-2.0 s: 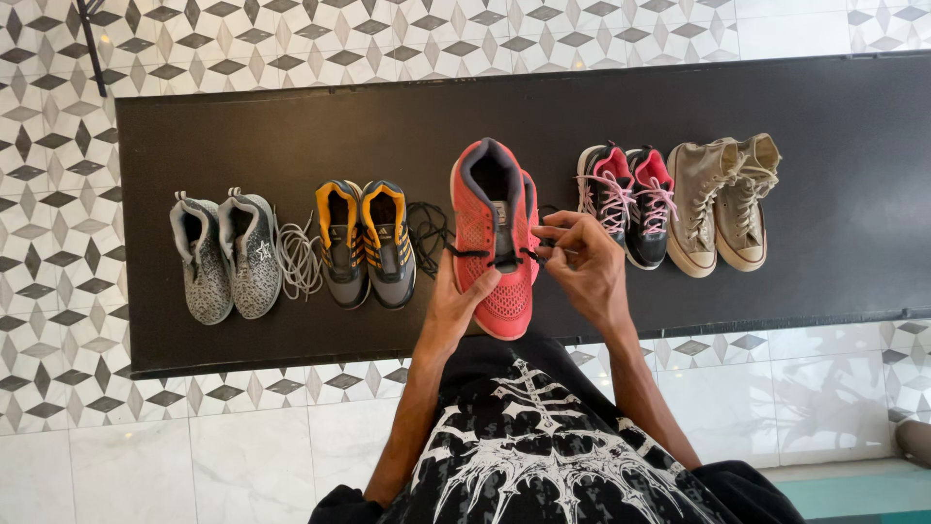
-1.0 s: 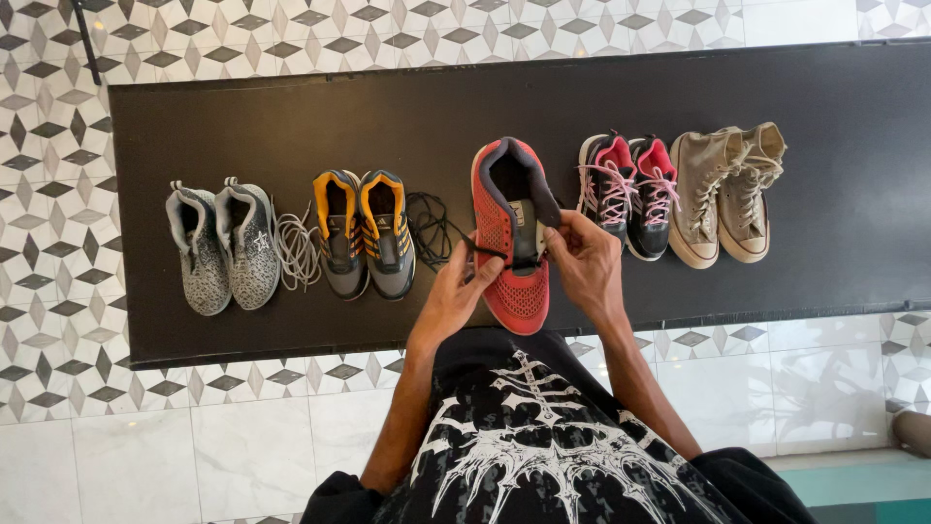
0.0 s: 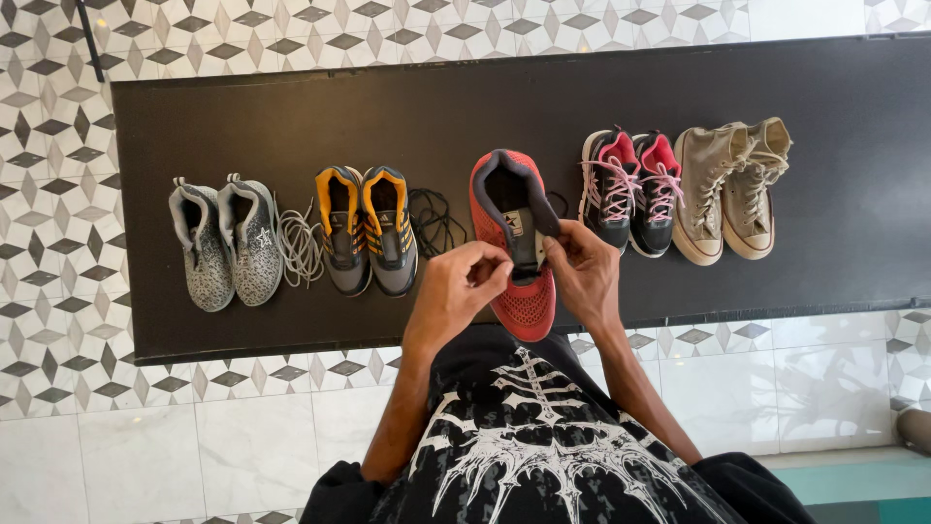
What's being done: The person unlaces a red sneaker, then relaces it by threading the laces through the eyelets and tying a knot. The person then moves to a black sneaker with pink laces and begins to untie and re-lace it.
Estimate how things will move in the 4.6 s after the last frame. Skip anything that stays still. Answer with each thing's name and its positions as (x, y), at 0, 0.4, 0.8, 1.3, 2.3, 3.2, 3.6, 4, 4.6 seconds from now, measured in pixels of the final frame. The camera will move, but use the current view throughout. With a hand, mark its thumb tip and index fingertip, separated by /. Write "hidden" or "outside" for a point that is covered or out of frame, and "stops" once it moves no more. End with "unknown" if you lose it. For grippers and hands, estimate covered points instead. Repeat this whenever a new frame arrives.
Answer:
red mesh sneaker: (515, 245) (518, 241) (513, 249) (522, 246) (524, 245) (519, 248) (525, 245) (525, 244) (534, 234)
black shoelace: (521, 272) (515, 268) (522, 277) (497, 263) (494, 264) (516, 274) (493, 265) (479, 255) (474, 242)
left hand: (508, 269)/(505, 263) (500, 268)/(495, 243) (528, 284)/(525, 268) (465, 257)/(465, 254) (462, 253)/(456, 251) (514, 274)/(505, 264) (460, 256)/(454, 252) (426, 238)/(419, 240) (449, 245)/(443, 236)
right hand: (547, 239)/(544, 227) (548, 237)/(546, 225) (544, 245)/(543, 232) (557, 240)/(553, 228) (555, 238)/(554, 226) (548, 243)/(545, 230) (557, 241)/(554, 228) (560, 237)/(558, 225) (573, 227)/(571, 218)

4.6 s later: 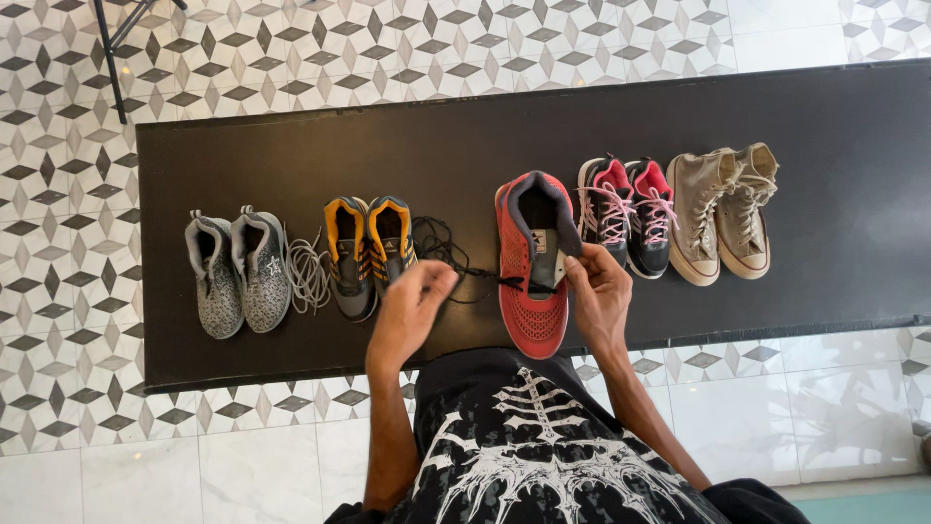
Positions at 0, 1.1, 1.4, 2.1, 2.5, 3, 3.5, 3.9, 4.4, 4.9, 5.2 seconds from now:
red mesh sneaker: (534, 265) (496, 270) (503, 271) (500, 271) (493, 264) (489, 264) (485, 260) (483, 257) stops
black shoelace: (477, 274) (490, 290) (494, 290) (492, 285) (500, 274) (496, 277) (498, 278) (504, 271) (503, 277) (514, 270) (526, 270)
left hand: (453, 276)/(448, 269) (512, 310)/(486, 270) (510, 309)/(487, 262) (506, 304)/(482, 259) (489, 295)/(465, 248) (492, 296)/(462, 249) (488, 294)/(457, 247) (486, 293)/(454, 243) stops
right hand: (570, 258)/(568, 250) (514, 297)/(517, 284) (522, 294)/(526, 286) (517, 292)/(518, 279) (538, 270)/(535, 268) (531, 281)/(534, 276) (523, 295)/(531, 281) (564, 270)/(552, 267) (530, 295)/(524, 292) (580, 268)/(563, 269) (622, 257)/(604, 280)

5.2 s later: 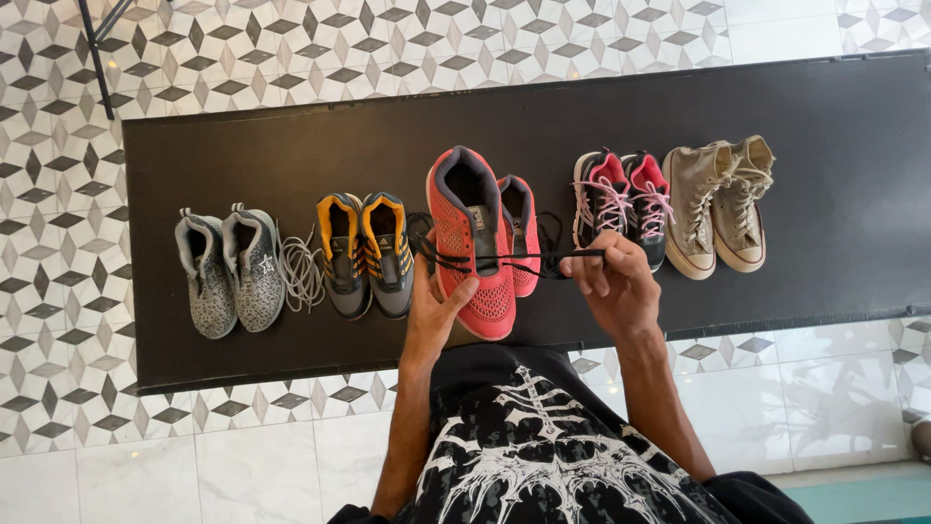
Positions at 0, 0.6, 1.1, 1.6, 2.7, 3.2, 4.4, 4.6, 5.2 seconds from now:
red mesh sneaker: (471, 243) (488, 248) (488, 246) (479, 241) (504, 245) (501, 248) (479, 236) (484, 236) (495, 244)
black shoelace: (521, 261) (495, 266) (502, 265) (521, 255) (535, 280) (516, 272) (503, 261) (510, 263) (494, 270)
left hand: (474, 281)/(442, 232) (492, 287)/(459, 233) (491, 284)/(459, 232) (479, 277)/(452, 228) (498, 286)/(472, 230) (497, 285)/(473, 234) (465, 271)/(444, 227) (473, 273)/(447, 227) (490, 282)/(460, 234)
right hand: (619, 246)/(601, 270) (509, 276)/(511, 254) (521, 266)/(522, 256) (584, 246)/(573, 246) (572, 239)/(563, 234) (522, 275)/(516, 262) (564, 246)/(593, 206) (547, 251)/(562, 222) (507, 278)/(511, 268)

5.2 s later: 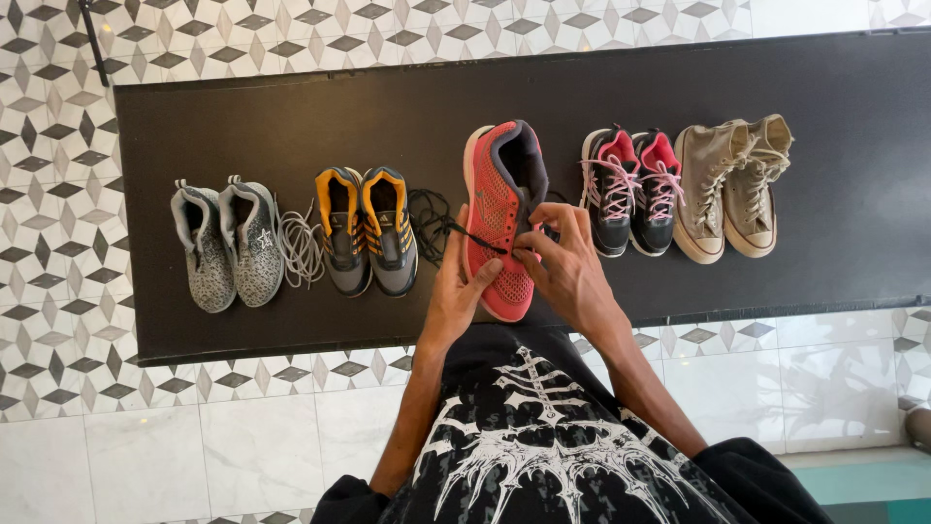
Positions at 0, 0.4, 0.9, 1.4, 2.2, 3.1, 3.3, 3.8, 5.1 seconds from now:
black shoelace: (502, 249) (508, 245) (509, 250) (518, 244) (513, 243) (509, 251) (509, 255) (527, 242) (521, 246)
right hand: (516, 257)/(520, 246) (542, 236)/(537, 236) (522, 252)/(524, 242) (531, 252)/(538, 220) (533, 248)/(542, 216) (524, 255)/(524, 232) (519, 256)/(521, 246) (580, 215)/(583, 208) (519, 256)/(515, 235)

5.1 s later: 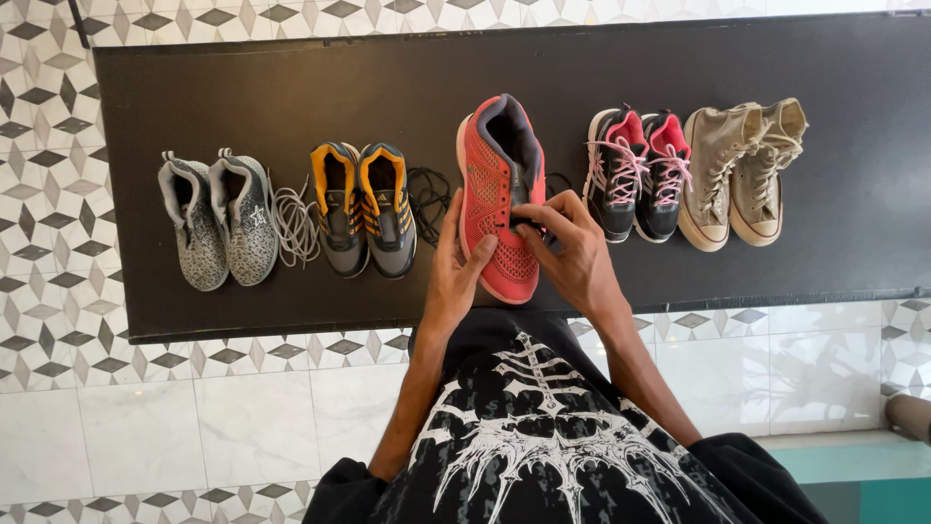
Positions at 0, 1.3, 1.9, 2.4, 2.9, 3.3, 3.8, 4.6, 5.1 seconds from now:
black shoelace: (524, 221) (543, 215) (535, 221) (533, 222) (540, 220) (584, 232) (522, 224) (531, 238) (600, 210)
right hand: (522, 231)/(518, 209) (562, 200)/(572, 146) (534, 226)/(536, 215) (523, 237)/(532, 219) (538, 237)/(545, 242) (652, 231)/(640, 233) (539, 211)/(554, 199) (548, 227)/(537, 232) (654, 203)/(642, 200)

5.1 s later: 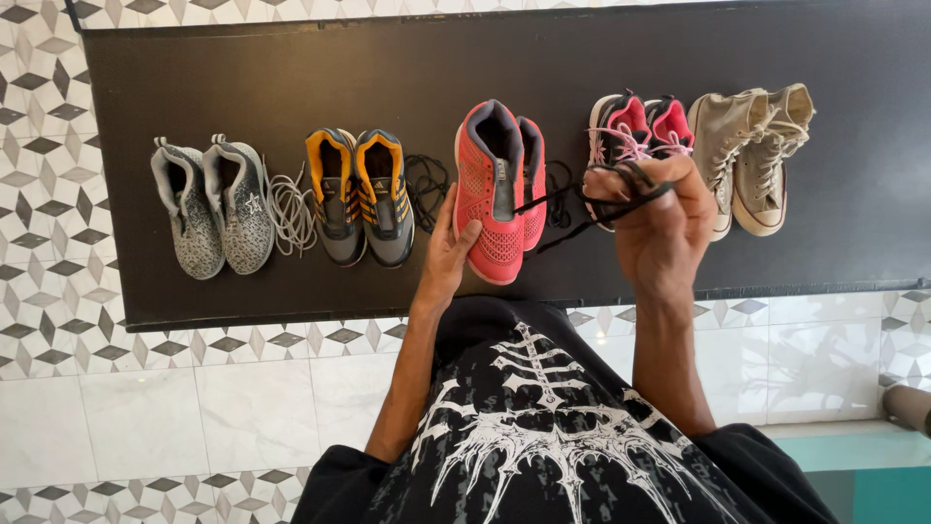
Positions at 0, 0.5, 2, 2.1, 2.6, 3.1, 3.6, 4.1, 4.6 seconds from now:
red mesh sneaker: (490, 192) (495, 189) (497, 192) (494, 193) (492, 188) (509, 194) (458, 184) (480, 193) (476, 198)
black shoelace: (604, 196) (537, 202) (535, 204) (539, 210) (543, 211) (546, 228) (667, 200) (755, 205) (681, 214)
left hand: (475, 223)/(457, 186) (483, 227)/(458, 182) (498, 232)/(462, 187) (495, 229)/(457, 183) (501, 229)/(458, 183) (523, 234)/(474, 182) (437, 211)/(433, 188) (461, 208)/(463, 193) (471, 216)/(452, 188)
right hand: (661, 189)/(647, 186) (535, 204)/(546, 191) (525, 214)/(530, 205) (527, 210)/(537, 207) (548, 200)/(540, 201) (551, 207)/(555, 199) (693, 190)/(681, 190) (775, 209)/(775, 216) (692, 220)/(691, 215)

